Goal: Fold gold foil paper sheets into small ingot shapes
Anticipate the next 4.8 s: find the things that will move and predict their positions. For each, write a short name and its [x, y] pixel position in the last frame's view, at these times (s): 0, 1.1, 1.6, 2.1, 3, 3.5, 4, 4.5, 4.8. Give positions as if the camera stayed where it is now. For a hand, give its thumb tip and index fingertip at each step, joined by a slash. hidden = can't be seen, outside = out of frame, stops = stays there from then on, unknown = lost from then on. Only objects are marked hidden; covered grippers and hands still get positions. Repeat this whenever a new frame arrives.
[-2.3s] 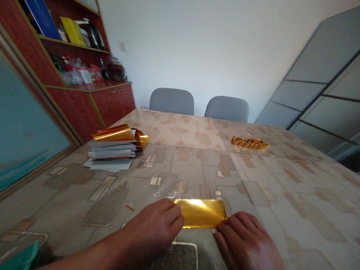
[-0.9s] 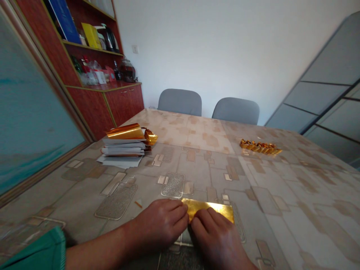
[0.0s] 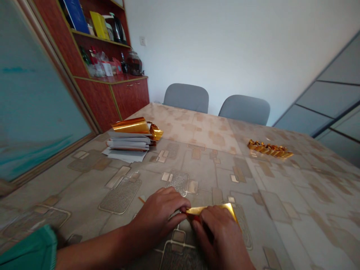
gold foil sheet: [209, 211] [199, 211] [197, 211] [197, 213] [203, 212] [201, 219] [195, 235] [196, 234] [186, 232]
left hand: [190, 212]/[187, 215] [191, 202]/[186, 211] [184, 244]/[196, 225] [185, 265]/[201, 231] [186, 260]/[207, 238] [182, 223]/[197, 216] [189, 223]/[192, 223] [183, 229]/[197, 218] [188, 209]/[192, 211]
right hand: [197, 219]/[199, 231] [198, 211]/[202, 225] [198, 211]/[202, 223] [205, 218]/[198, 209] [205, 225]/[196, 207] [201, 253]/[198, 234] [200, 234]/[192, 214] [204, 211]/[200, 194] [198, 229]/[188, 210]

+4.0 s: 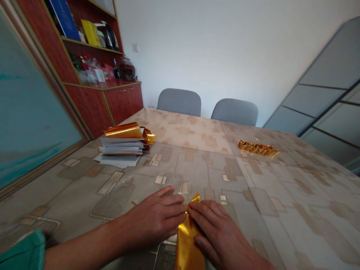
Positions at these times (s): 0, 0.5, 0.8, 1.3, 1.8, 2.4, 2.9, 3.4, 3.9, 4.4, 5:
gold foil sheet: [189, 234] [190, 234] [179, 232] [189, 201] [192, 198] [189, 201] [187, 201] [186, 202] [189, 198] [188, 200] [192, 200]
left hand: [182, 223]/[186, 223] [177, 229]/[190, 218] [181, 209]/[186, 211] unknown
right hand: [194, 233]/[186, 214] [198, 211]/[193, 195] [191, 229]/[182, 211] [194, 219]/[188, 201] [193, 215]/[187, 209] [196, 220]/[186, 217] [191, 207]/[191, 214] [190, 205]/[193, 214] [191, 204]/[193, 211] [194, 207]/[193, 209] [196, 235]/[181, 215]

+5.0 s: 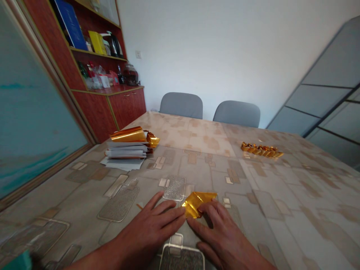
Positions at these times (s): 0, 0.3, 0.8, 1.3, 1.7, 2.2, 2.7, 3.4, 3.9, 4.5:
gold foil sheet: [195, 203] [196, 203] [195, 204] [195, 203] [191, 203] [193, 196] [193, 199] [192, 203] [196, 218] [192, 212]
left hand: [166, 228]/[190, 218] [167, 223]/[187, 219] [156, 223]/[180, 219] [184, 225]/[195, 217] [183, 229]/[195, 218] [181, 240]/[193, 213] [182, 200]/[177, 202] [184, 199]/[187, 199] [191, 214]/[185, 222] [175, 222]/[190, 220]
right hand: [200, 239]/[185, 219] [202, 238]/[189, 224] [208, 230]/[191, 227] [205, 208]/[197, 208] [201, 206]/[193, 201] [200, 221]/[189, 215] [205, 195]/[199, 197] [202, 201]/[200, 205] [200, 222]/[202, 230] [201, 212]/[201, 216]

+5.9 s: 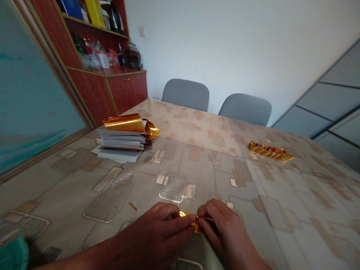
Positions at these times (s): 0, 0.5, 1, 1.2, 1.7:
gold foil sheet: [193, 221] [192, 221] [201, 224] [190, 222] [193, 222]
left hand: [178, 242]/[199, 238] [167, 243]/[199, 236] [164, 250]/[200, 238] [168, 252]/[200, 242] [169, 257]/[199, 239]
right hand: [199, 219]/[199, 225] [199, 217]/[199, 226] [220, 218]/[209, 223] [197, 250]/[193, 220] outside/[193, 229]

